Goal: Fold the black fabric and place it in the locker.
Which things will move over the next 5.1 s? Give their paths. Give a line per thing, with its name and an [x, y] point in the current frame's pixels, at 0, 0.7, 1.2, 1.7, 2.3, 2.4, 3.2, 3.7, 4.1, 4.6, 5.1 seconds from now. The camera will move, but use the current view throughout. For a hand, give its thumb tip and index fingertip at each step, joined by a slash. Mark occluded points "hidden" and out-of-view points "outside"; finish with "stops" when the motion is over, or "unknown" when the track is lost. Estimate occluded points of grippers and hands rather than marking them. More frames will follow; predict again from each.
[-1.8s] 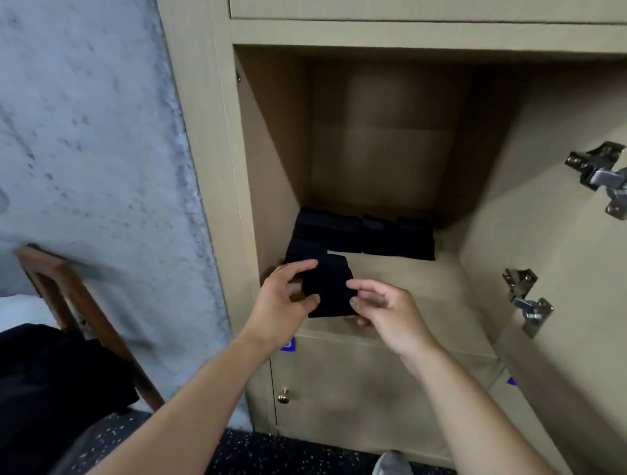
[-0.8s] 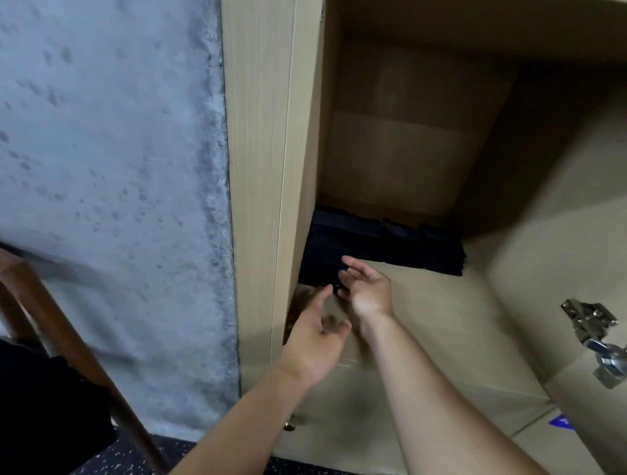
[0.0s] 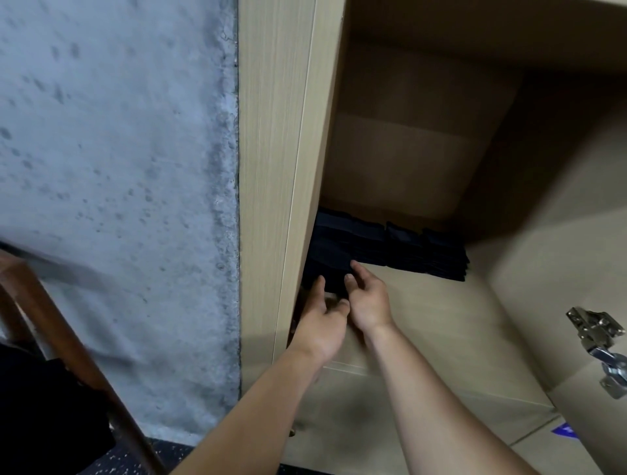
folded black fabric wrap: hidden hidden hidden hidden outside outside outside outside [81, 377] [324, 333] [391, 308]
left hand: [345, 296]/[320, 270] [348, 330]/[338, 284] [260, 389]/[272, 333] outside/[72, 426] outside outside outside outside [5, 427]/[12, 403] [248, 331]/[272, 301] [364, 301]/[382, 269]
right hand: [347, 277]/[352, 261] [353, 287]/[352, 261] [303, 351]/[293, 316] [130, 448]/[146, 363] [52, 437]/[64, 360] [48, 436]/[62, 361] [58, 433]/[65, 365] [74, 431]/[81, 361] [158, 366]/[170, 311] [356, 338]/[353, 309] [437, 309]/[423, 289]

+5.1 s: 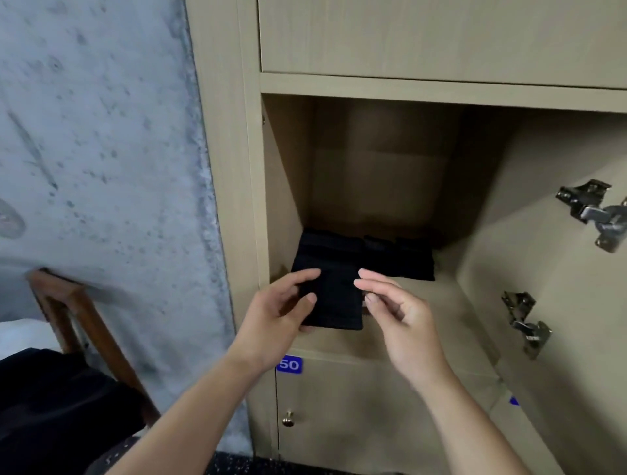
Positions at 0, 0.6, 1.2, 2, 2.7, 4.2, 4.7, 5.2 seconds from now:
folded black fabric wrap: [331, 298] [326, 291] [316, 269] [308, 266] stops
left hand: [312, 295]/[322, 270] [317, 303]/[318, 271] [314, 318]/[297, 287] [325, 297]/[300, 279] [327, 305]/[301, 280] [117, 407]/[115, 364] [16, 382]/outside [29, 390]/[23, 362]
right hand: [369, 296]/[354, 282] [350, 302]/[346, 283] [333, 277]/[333, 262] [324, 272]/[325, 261] [330, 278]/[336, 266] [163, 387]/[159, 343] [126, 390]/[120, 346] [142, 381]/[134, 342]

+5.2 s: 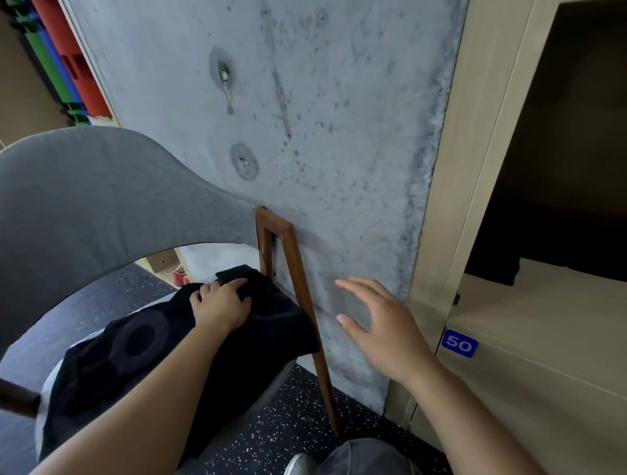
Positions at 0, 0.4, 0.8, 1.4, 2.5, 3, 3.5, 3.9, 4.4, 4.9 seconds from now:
folded black fabric wrap: [238, 280] [245, 272] [239, 265] [367, 261] [572, 285] [532, 241] [506, 230] [500, 232] stops
left hand: [248, 296]/[243, 275] [241, 295]/[239, 263] [238, 287]/[232, 252] [344, 289]/[341, 227] [520, 310]/[517, 258] [519, 298]/[481, 259] [519, 291]/[481, 253] [519, 289]/[483, 251] [519, 292]/[482, 254] [514, 311]/[496, 267]
right hand: [339, 313]/[334, 278] [343, 313]/[339, 279] [344, 311]/[341, 276] [412, 295]/[410, 246] [589, 308]/[594, 273] [547, 256]/[559, 232] [515, 244]/[525, 223] [514, 244]/[523, 228] [511, 246]/[525, 233] [532, 257]/[541, 238]

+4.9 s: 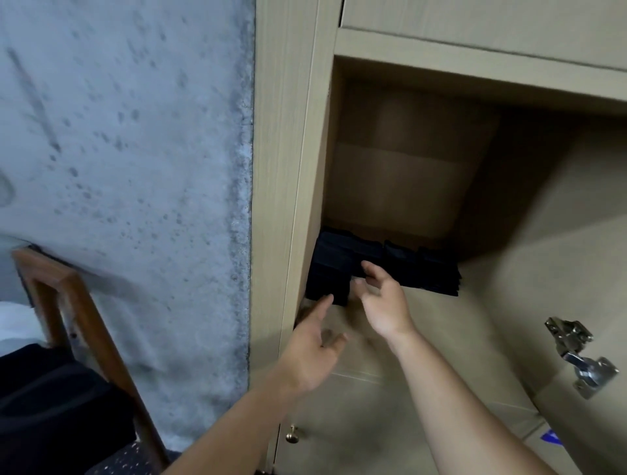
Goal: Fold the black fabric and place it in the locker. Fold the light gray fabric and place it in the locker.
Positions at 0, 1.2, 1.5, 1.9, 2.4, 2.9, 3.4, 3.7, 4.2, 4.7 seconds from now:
black fabric knee sleeve: hidden outside outside outside outside outside [398, 469] [410, 423] [477, 437] outside
left hand: [344, 335]/[329, 293] outside outside outside outside [52, 399]/[80, 321] [342, 342]/[379, 311] [346, 364]/[379, 337] [392, 413]/[422, 388] [365, 395]/[394, 367]
right hand: [356, 280]/[362, 261] [133, 430]/[135, 379] [75, 445]/[68, 400] [72, 447]/[70, 397] [128, 444]/[125, 391] [256, 421]/[251, 377] [454, 370]/[434, 323] [461, 365]/[444, 338] [492, 353]/[481, 316] [481, 413]/[468, 360]

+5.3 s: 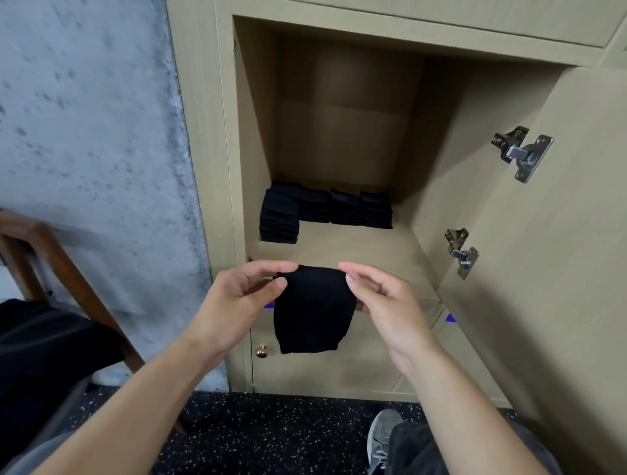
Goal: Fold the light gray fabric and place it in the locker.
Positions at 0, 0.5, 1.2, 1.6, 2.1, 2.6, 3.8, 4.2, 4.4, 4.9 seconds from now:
black fabric knee sleeve: [313, 309] [311, 297] [307, 306] [325, 305] [295, 288] [307, 283] [318, 256] [319, 244] [320, 238] [317, 234]
left hand: [284, 282]/[298, 267] [283, 282]/[285, 255] [283, 271]/[283, 272] [299, 297]/[291, 236] [269, 272]/[279, 248] [291, 292]/[296, 258] [299, 269]/[304, 246] stops
right hand: [347, 278]/[337, 265] [342, 280]/[342, 255] [346, 272]/[344, 273] [356, 265]/[347, 268] [322, 293]/[314, 269] [332, 293]/[334, 261] [326, 280]/[324, 259] [334, 265]/[330, 247] [331, 256]/[330, 239] [320, 253]/[325, 236]

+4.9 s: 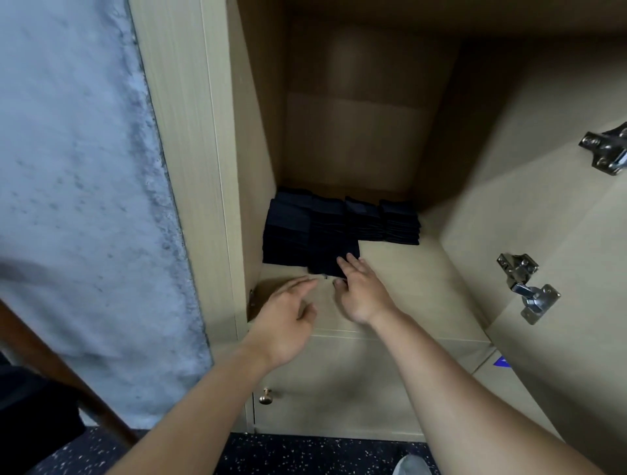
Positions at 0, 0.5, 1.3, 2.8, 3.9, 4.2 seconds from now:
black fabric knee sleeve: hidden hidden outside [271, 361] [363, 372] [352, 352]
left hand: [312, 301]/[316, 273] [281, 323]/[291, 289] outside [214, 300]/[251, 273] [294, 344]/[323, 331] [290, 335]/[321, 316]
right hand: [338, 278]/[342, 255] [311, 306]/[305, 285] [103, 460]/[110, 402] [350, 317]/[334, 282] [407, 303]/[387, 277] [402, 303]/[386, 268]

